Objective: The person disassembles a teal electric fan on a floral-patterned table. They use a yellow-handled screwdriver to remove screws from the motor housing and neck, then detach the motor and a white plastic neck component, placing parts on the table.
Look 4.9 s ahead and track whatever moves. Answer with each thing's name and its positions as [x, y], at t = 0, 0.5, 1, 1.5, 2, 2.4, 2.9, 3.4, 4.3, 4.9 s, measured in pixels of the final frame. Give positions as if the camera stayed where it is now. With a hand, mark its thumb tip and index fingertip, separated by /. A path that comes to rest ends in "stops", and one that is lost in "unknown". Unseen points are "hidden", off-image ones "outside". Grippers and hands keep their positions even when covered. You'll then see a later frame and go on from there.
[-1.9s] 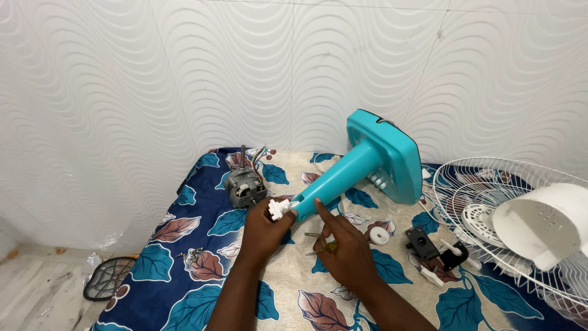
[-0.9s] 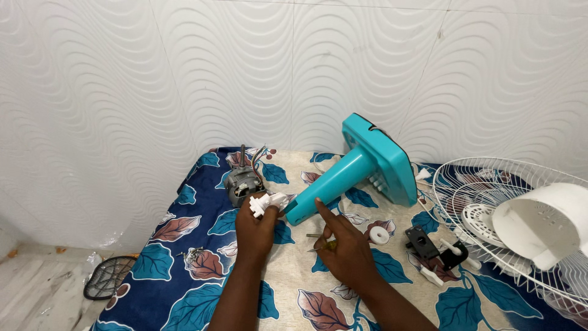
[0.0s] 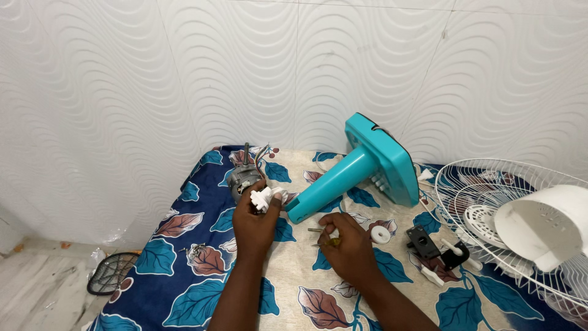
white plastic neck joint: [266, 198] [231, 194] [216, 201] stops
yellow-handled screwdriver: [333, 242] [334, 242] [332, 243] [333, 244] [328, 246] [276, 257] [234, 262] [231, 267] [260, 242] [265, 243]
metal bolt: [316, 230] [316, 230] [314, 231] [314, 232] [307, 236] [254, 252] [215, 257] [217, 253] [223, 246] [223, 246]
left hand: [279, 195]/[267, 182] [248, 195]/[220, 181] [225, 200]/[197, 194] [195, 202]/[186, 205] [178, 208]/[184, 210] [161, 207]/[177, 208] [155, 208]/[175, 209] stops
right hand: [322, 240]/[323, 225] [322, 238]/[323, 228] [322, 238]/[323, 229] [321, 241]/[321, 229] [315, 243]/[315, 233] [264, 261]/[261, 248] [221, 266]/[223, 257] [216, 267]/[219, 259] [269, 234]/[266, 218] [279, 236]/[268, 220]

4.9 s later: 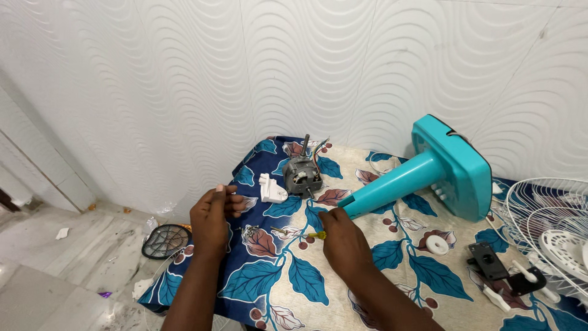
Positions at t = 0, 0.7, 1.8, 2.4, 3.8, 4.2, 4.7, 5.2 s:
teal fan base with stand: [432, 170] [432, 170] [432, 170] [432, 170] [415, 169] [414, 169] [401, 167] [396, 166]
yellow-handled screwdriver: [315, 235] [286, 240] [370, 227] [380, 225] [469, 215] [456, 220] [436, 224] [419, 227]
left hand: [220, 186]/[235, 190] [219, 186]/[235, 190] [237, 188]/[244, 194] [267, 195]/[261, 188] [337, 204]/[335, 178] [338, 201]/[329, 175] [358, 215]/[350, 189] [364, 221]/[354, 192]
right hand: [330, 231]/[320, 213] [277, 245]/[277, 237] [358, 230]/[355, 219] [364, 221]/[367, 227] [441, 202]/[485, 197] [429, 202]/[465, 195] [414, 201]/[444, 187] [407, 203]/[434, 184]

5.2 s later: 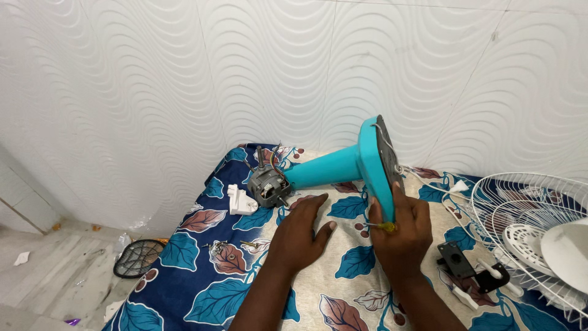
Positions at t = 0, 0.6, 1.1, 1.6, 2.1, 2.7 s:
teal fan base with stand: [364, 166] [332, 166] [321, 178] [323, 183] stops
yellow-handled screwdriver: [385, 226] [348, 251] [362, 222] [358, 230] [362, 205] [388, 145]
white power cord with plug: [421, 180] [421, 180] [421, 180] [370, 182] [367, 163] [363, 124]
left hand: [334, 223]/[324, 195] [339, 228]/[321, 199] [303, 218]/[302, 184] [298, 216]/[301, 184] [298, 216]/[302, 183] [294, 215]/[303, 188]
right hand: [373, 203]/[396, 183] [332, 230]/[332, 207] [351, 214]/[366, 188] [347, 215]/[354, 191] [346, 194]/[369, 157] [373, 134]/[377, 139]

